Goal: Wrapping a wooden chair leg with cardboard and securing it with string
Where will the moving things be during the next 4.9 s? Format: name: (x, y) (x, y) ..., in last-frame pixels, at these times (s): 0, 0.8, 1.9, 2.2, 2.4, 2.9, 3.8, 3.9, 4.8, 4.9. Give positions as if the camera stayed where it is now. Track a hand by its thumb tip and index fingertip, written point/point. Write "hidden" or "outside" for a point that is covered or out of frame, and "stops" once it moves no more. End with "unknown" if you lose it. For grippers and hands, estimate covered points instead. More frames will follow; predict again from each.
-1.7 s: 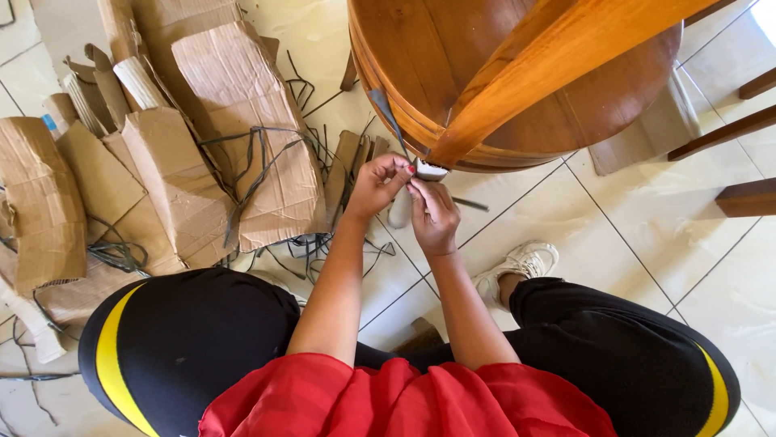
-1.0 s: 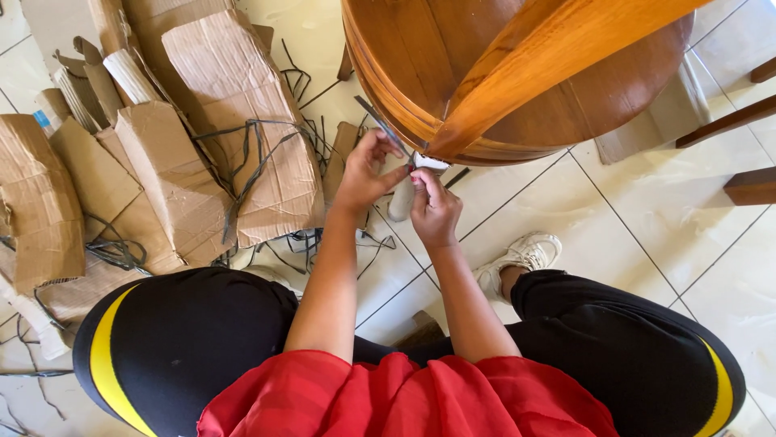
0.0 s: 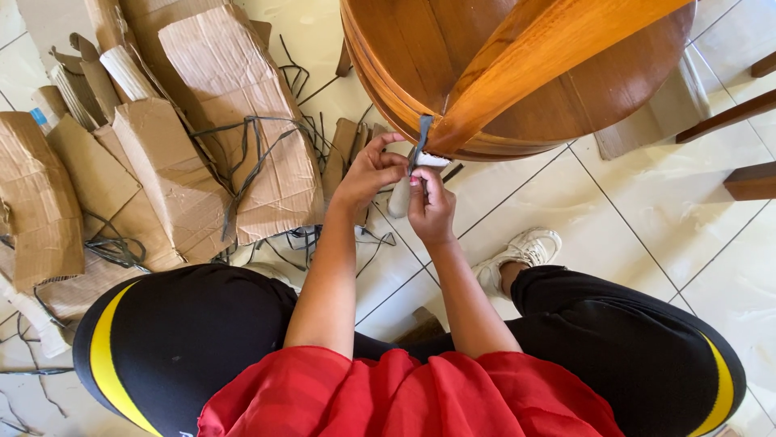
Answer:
wide grey plastic string: (413, 161) (415, 165) (430, 185) (435, 174) stops
thin grey plastic string: (383, 238) (383, 238) (383, 238) (383, 238) (383, 238) (387, 237) (449, 223) (460, 183) (428, 180) (426, 183)
left hand: (408, 173)/(403, 138) (397, 155)/(398, 154) (409, 163)/(399, 147) (378, 212)/(377, 207) (372, 251)/(379, 236) (362, 230)/(357, 211) (341, 190)/(353, 197) (344, 180)/(350, 184) (389, 193)/(393, 192) (390, 198)/(392, 196)
right hand: (416, 178)/(412, 176) (414, 196)/(418, 193) (471, 203)/(475, 206) (414, 246)/(416, 249) (398, 252)/(400, 253) (394, 265)/(379, 256) (473, 196)/(479, 187) (477, 184)/(482, 175) (429, 189)/(429, 201) (430, 195)/(429, 201)

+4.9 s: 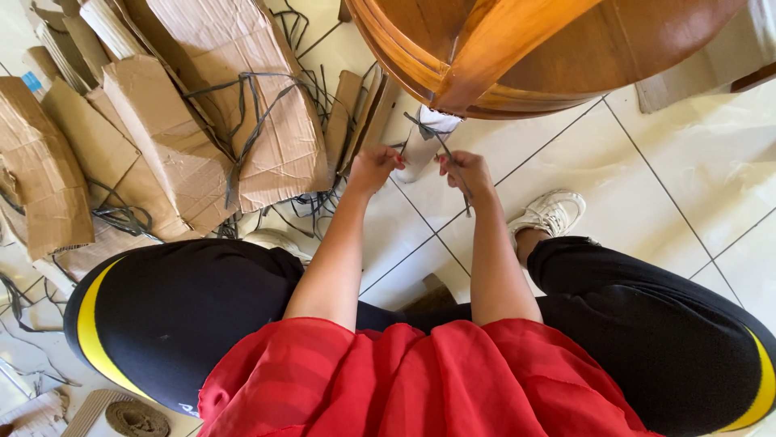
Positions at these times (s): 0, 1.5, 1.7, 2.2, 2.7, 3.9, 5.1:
thin grey plastic string: (418, 146) (416, 166) (417, 165) (415, 167) (409, 170) (409, 164) (409, 178)
left hand: (397, 162)/(400, 160) (408, 168)/(406, 159) (408, 170)/(406, 161) (411, 177)/(407, 168) (406, 171)/(404, 160) (385, 145)/(371, 142) (407, 171)/(406, 167)
right hand: (440, 159)/(440, 165) (421, 167)/(424, 164) (417, 167)/(418, 163) (415, 166)/(423, 166) (415, 170)/(414, 188) (411, 170)/(424, 184) (422, 181)/(425, 181)

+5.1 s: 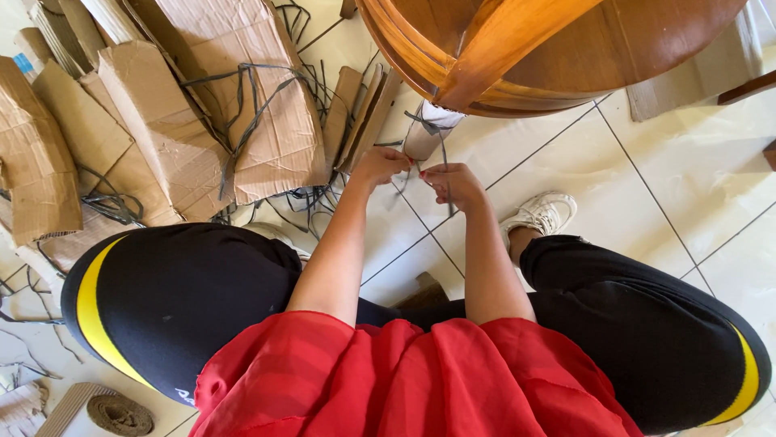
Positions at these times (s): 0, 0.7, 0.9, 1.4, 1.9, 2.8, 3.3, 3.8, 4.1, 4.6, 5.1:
right hand: (423, 176)/(425, 177) (415, 191)/(418, 186) (447, 178)/(447, 169) (429, 161)/(416, 168) (432, 173)/(435, 171) (411, 166)/(413, 169) (413, 175)/(415, 170) (415, 167)/(413, 168) stops

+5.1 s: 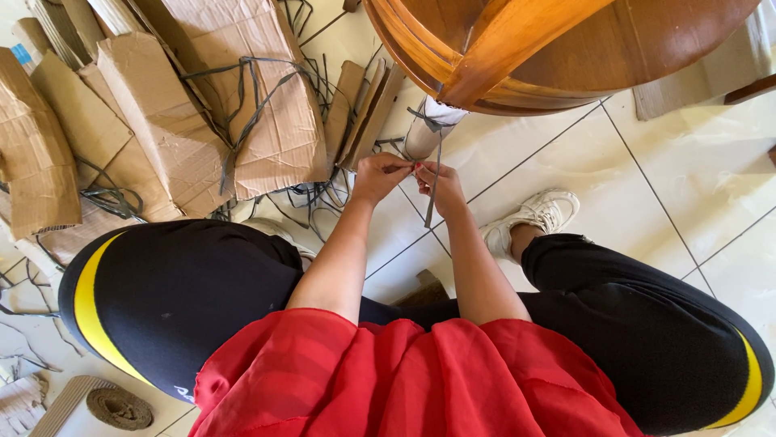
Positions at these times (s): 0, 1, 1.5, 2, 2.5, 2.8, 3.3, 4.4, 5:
thin grey plastic string: (411, 165) (405, 174) (390, 155) stops
thin grey plastic string: hidden hidden (380, 170) (379, 161) (399, 187) (400, 184) (436, 164) (425, 109) (410, 126)
left hand: (407, 171)/(409, 162) (398, 153)/(400, 153) (376, 193)/(377, 188) (399, 216)/(383, 183) (411, 214)/(410, 211) (408, 200)/(404, 200) (399, 173)/(388, 149) (427, 92)/(436, 96) (384, 82)/(400, 72)
right hand: (417, 164)/(415, 168) (399, 208)/(397, 211) (428, 209)/(421, 213) (416, 206)/(414, 203) (412, 204)/(405, 181) (416, 218)/(409, 214) (484, 148)/(482, 145) (462, 133)/(450, 112) (450, 131)/(438, 120)

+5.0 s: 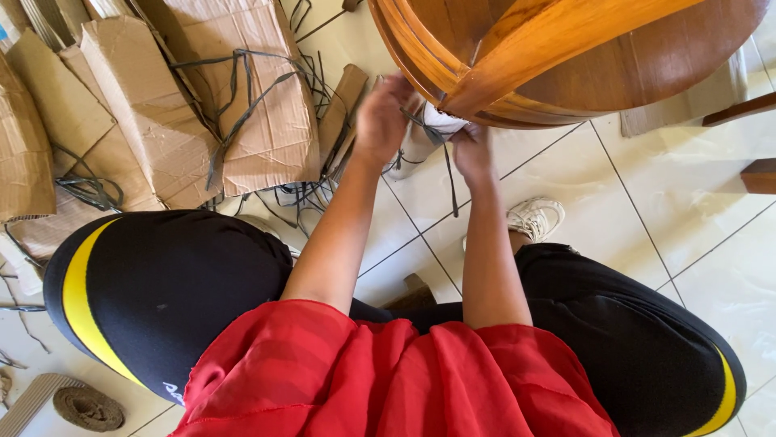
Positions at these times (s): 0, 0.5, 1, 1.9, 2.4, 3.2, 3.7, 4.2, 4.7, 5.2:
thin grey plastic string: (409, 127) (403, 164) (404, 162) (401, 188) (402, 182) (407, 180) (403, 175) (403, 177) (408, 179) (408, 186)
left hand: (389, 82)/(405, 74) (393, 175)/(398, 177) (389, 176)/(388, 174) (393, 185)/(391, 179) (405, 174)/(402, 170) (398, 179)/(398, 174) (399, 183)/(400, 180) (402, 183)/(399, 180) (404, 183)/(400, 180) (405, 188)/(402, 194)
right hand: (446, 136)/(436, 125) (409, 205)/(408, 187) (423, 196)/(415, 193) (405, 197)/(405, 193) (397, 197)/(399, 193) (408, 187)/(410, 182) (406, 181)/(407, 176) (408, 179)/(411, 182) (412, 181)/(409, 179) (410, 182)/(406, 194)

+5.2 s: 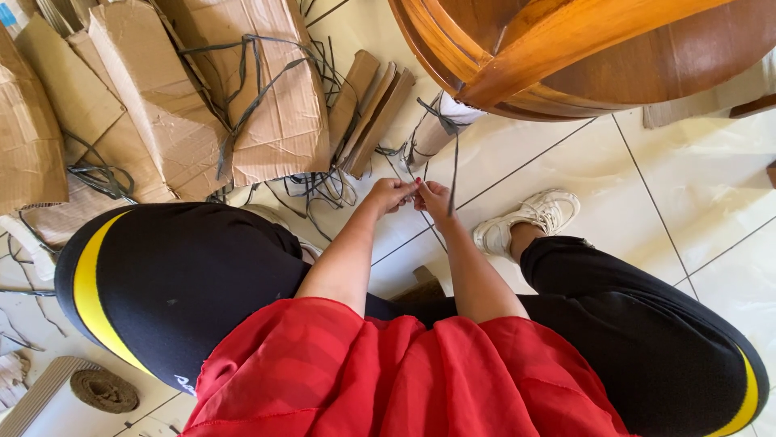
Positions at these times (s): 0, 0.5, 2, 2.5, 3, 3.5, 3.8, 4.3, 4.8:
left hand: (414, 186)/(411, 192) (407, 185)/(407, 186) (419, 183)/(419, 182) (419, 187)/(415, 185) (417, 172)/(418, 181) (421, 180)/(418, 175) stops
right hand: (419, 179)/(415, 191) (414, 183)/(413, 193) (446, 157)/(443, 159) (448, 159)/(444, 165) (440, 167)/(437, 173) (439, 165)/(436, 173) (435, 166)/(434, 174) (414, 192)/(414, 199) (430, 175)/(432, 170)

